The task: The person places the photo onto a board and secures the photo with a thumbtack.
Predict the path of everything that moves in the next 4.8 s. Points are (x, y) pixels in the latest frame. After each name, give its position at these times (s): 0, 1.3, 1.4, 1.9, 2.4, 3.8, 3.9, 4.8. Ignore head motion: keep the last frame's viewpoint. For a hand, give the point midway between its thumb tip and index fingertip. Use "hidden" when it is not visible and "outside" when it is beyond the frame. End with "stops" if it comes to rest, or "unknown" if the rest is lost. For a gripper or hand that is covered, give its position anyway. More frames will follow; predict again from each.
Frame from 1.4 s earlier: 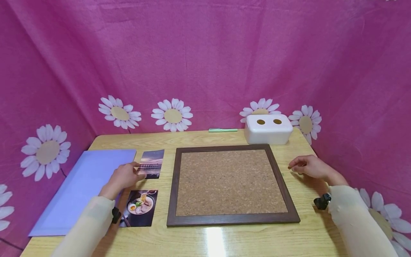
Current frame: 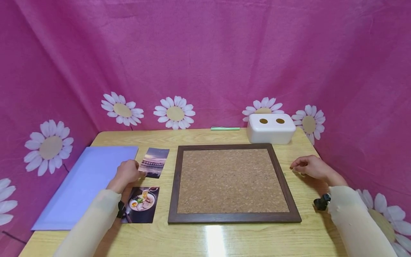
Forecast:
sunset pier photo: (153, 163) (156, 164) (156, 163) (156, 161) (157, 161) (176, 163) (178, 164) (195, 169)
red thumbtack: (291, 168) (291, 168) (291, 168) (290, 169) (290, 170) (284, 156) (282, 155) (266, 151)
left hand: (148, 171) (148, 163) (148, 163) (150, 162) (150, 162) (168, 164) (171, 165) (186, 167)
right hand: (291, 167) (290, 167) (291, 167) (289, 168) (289, 168) (284, 153) (282, 152) (267, 149)

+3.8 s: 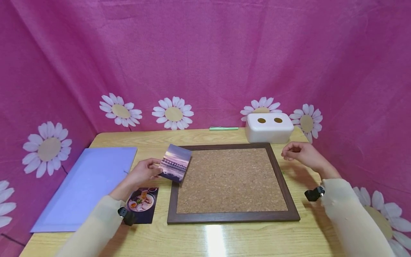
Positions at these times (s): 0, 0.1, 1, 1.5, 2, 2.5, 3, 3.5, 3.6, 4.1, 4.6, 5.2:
sunset pier photo: (175, 163) (177, 164) (193, 169) (199, 172) (202, 174) stops
red thumbtack: (282, 155) (281, 154) (265, 150) (256, 150) (242, 155) (230, 158) (217, 160) (207, 160) (206, 160) (203, 160) stops
left hand: (167, 164) (169, 165) (185, 167) (192, 171) (193, 176) stops
right hand: (282, 152) (281, 151) (265, 148) (258, 149) (244, 154) (232, 157) (219, 158) (210, 157) (209, 157) (206, 158) stops

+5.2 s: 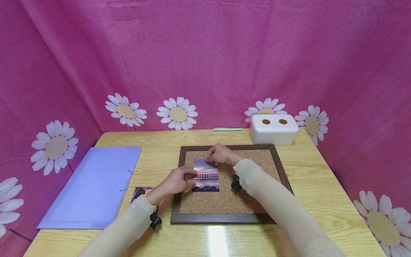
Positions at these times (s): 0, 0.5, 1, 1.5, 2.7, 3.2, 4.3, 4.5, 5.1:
left hand: (199, 177) (199, 177) (200, 176) (199, 176) (190, 171) (174, 168) (150, 180) (150, 181) (150, 184)
right hand: (209, 159) (210, 158) (209, 158) (209, 159) (219, 159) (234, 158) (266, 156) (272, 157) (284, 164)

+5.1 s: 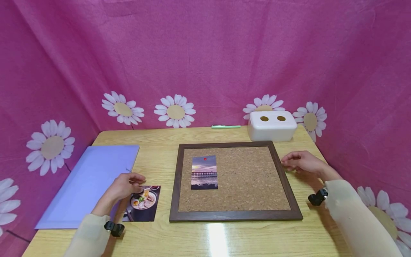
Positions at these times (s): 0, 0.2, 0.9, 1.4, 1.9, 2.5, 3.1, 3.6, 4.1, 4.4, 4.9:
ramen bowl photo: (143, 203) (143, 203) (142, 205) (142, 203) (146, 200) (147, 197) (146, 196) (149, 196) (149, 192) (149, 190) (151, 184)
right hand: (283, 161) (284, 164) (284, 168) stops

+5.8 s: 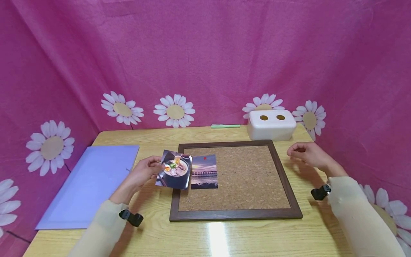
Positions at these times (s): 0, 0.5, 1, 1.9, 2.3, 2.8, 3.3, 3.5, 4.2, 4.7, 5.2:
ramen bowl photo: (174, 170) (200, 167) (218, 165) (238, 165) (244, 166) (248, 166) (249, 168) stops
pale thumbtack: (288, 153) (284, 149) (279, 149) (267, 148) (262, 148) (257, 150) (253, 153) (251, 154) (247, 158) stops
left hand: (169, 162) (193, 160) (210, 160) (229, 159) (236, 160) (239, 161) (242, 164) (239, 165) stops
right hand: (287, 152) (284, 147) (279, 147) (267, 148) (264, 149) (259, 150) (252, 154) (251, 155) (249, 157) stops

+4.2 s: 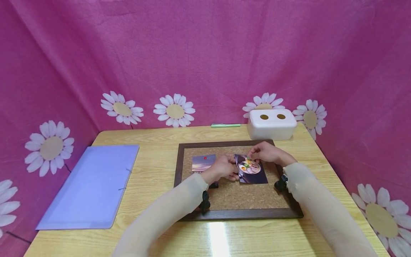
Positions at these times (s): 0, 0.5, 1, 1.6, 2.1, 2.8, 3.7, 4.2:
left hand: (241, 167) (240, 166) (239, 165) (238, 163) (238, 164) (238, 164) (238, 165) (232, 162)

